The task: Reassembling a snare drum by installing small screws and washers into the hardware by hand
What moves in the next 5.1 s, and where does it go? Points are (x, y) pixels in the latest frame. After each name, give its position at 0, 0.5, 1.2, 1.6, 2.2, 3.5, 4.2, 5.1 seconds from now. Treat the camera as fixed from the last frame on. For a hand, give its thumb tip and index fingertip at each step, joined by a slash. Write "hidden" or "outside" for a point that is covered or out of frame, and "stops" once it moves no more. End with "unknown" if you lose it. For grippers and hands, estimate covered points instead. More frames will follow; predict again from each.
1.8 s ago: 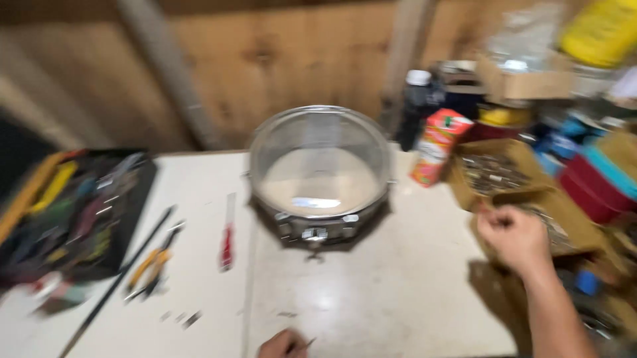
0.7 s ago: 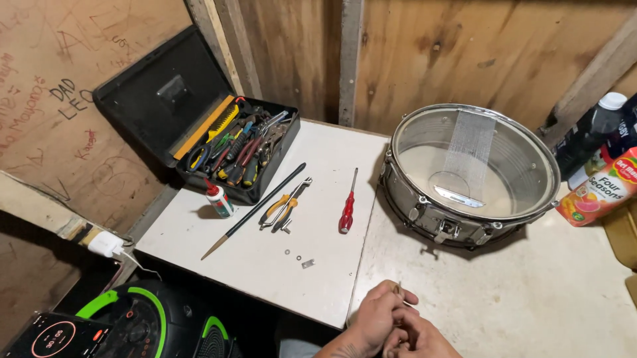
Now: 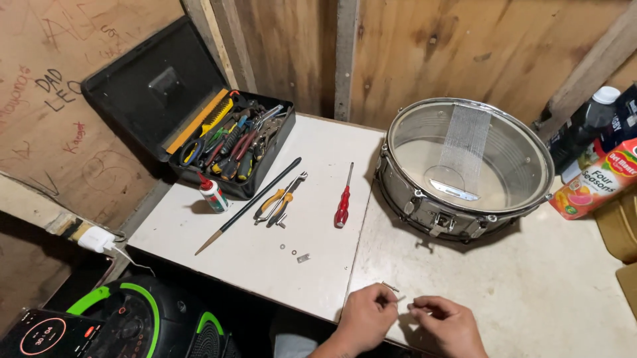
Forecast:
left hand: (393, 305)/(396, 305) (396, 314)/(399, 314) (394, 313)/(395, 313) (394, 315)/(393, 314) (392, 311)/(396, 314) (410, 302)/(413, 295) (408, 303)/(409, 289) (411, 298)/(408, 294)
right hand: (413, 312)/(413, 305) (409, 317)/(413, 307) (410, 311)/(415, 304) (409, 312)/(414, 305) (409, 313)/(410, 308) (415, 296)/(420, 270) (417, 292)/(416, 292) (417, 291)/(416, 289)

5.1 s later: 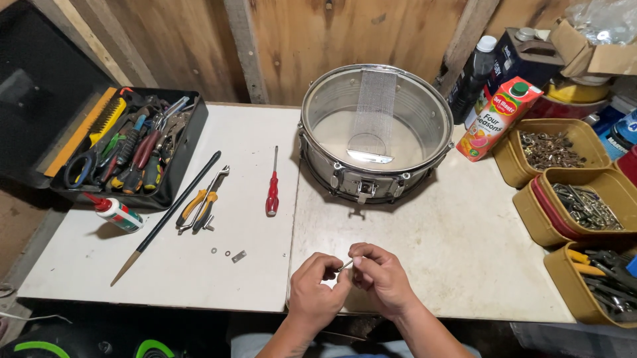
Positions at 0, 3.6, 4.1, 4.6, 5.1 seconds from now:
long silver screw: (345, 266) hidden (326, 305) (326, 277) (331, 282)
right hand: (353, 260)/(353, 258) (581, 207)/(598, 209) unknown

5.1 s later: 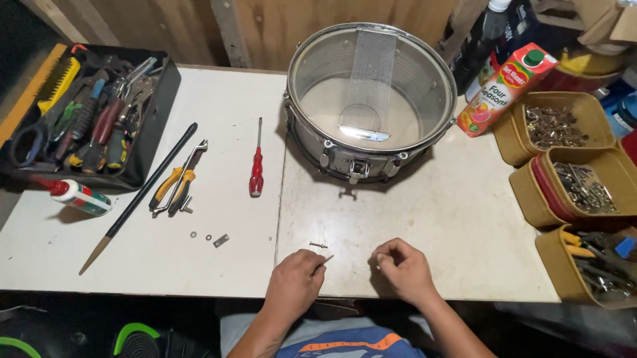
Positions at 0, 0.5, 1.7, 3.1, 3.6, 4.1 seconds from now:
left hand: (322, 269)/(324, 260) (261, 250)/(263, 241) (268, 239)/(273, 236) (261, 234)/(266, 229) (317, 270)/(311, 268) (308, 255)/(306, 254)
right hand: (382, 257)/(380, 259) (367, 263)/(369, 261) (366, 267)/(362, 265) (357, 275)/(356, 274) (356, 268)/(356, 266) (364, 261)/(361, 259)

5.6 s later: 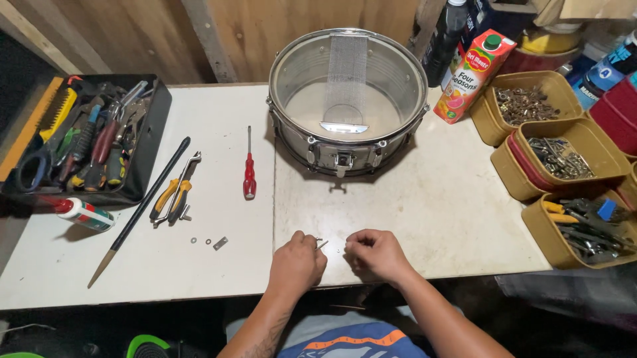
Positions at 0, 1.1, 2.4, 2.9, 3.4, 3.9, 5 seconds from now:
long silver screw: (322, 245) (321, 241) (331, 248) (332, 245) (332, 246) (336, 250) (332, 251)
left hand: (317, 251)/(312, 249) (314, 248)/(314, 248) (334, 248)/(334, 246) (331, 247)/(333, 247) (331, 248)/(333, 247) (335, 251)/(336, 251) (332, 256)/(327, 251)
right hand: (348, 243)/(349, 247) (340, 251)/(338, 251) (342, 239)/(346, 240) (342, 241)/(342, 242) (340, 242)/(337, 241) (338, 227)/(350, 247) (360, 242)/(348, 234)

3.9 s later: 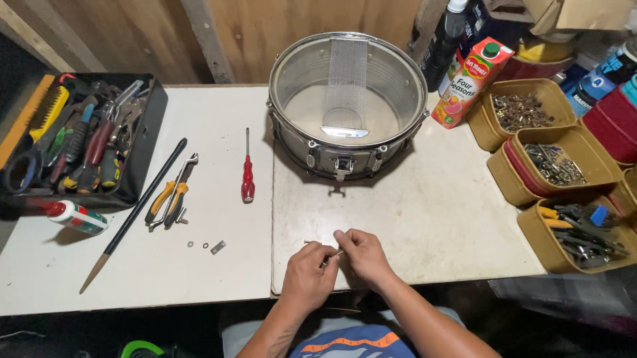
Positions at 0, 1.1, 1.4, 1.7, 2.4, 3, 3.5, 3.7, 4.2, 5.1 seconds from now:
long metal screw: (310, 242) (310, 242) (310, 242) (318, 239) (324, 234) (328, 231) (323, 237) (326, 231) (324, 232) (321, 236)
left hand: (334, 256)/(336, 256) (331, 260)/(325, 256) (306, 247)/(306, 236) (312, 243)/(311, 242) (324, 237)/(321, 234) stops
right hand: (337, 231)/(349, 252) (358, 246)/(347, 238) (359, 233)/(350, 228) (354, 238)/(344, 235) (326, 233)/(322, 237) (336, 221)/(325, 225) (339, 216)/(329, 222) (340, 215)/(331, 222) (327, 220)/(323, 224) (328, 232)/(328, 235)

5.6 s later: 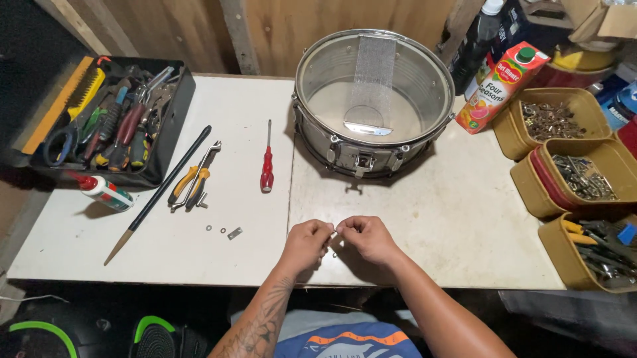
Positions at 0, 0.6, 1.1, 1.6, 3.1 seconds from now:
right hand: (331, 232)/(330, 233) (339, 232)/(335, 233) (343, 231)/(340, 233) (341, 232)/(338, 233) (352, 214)/(348, 222)

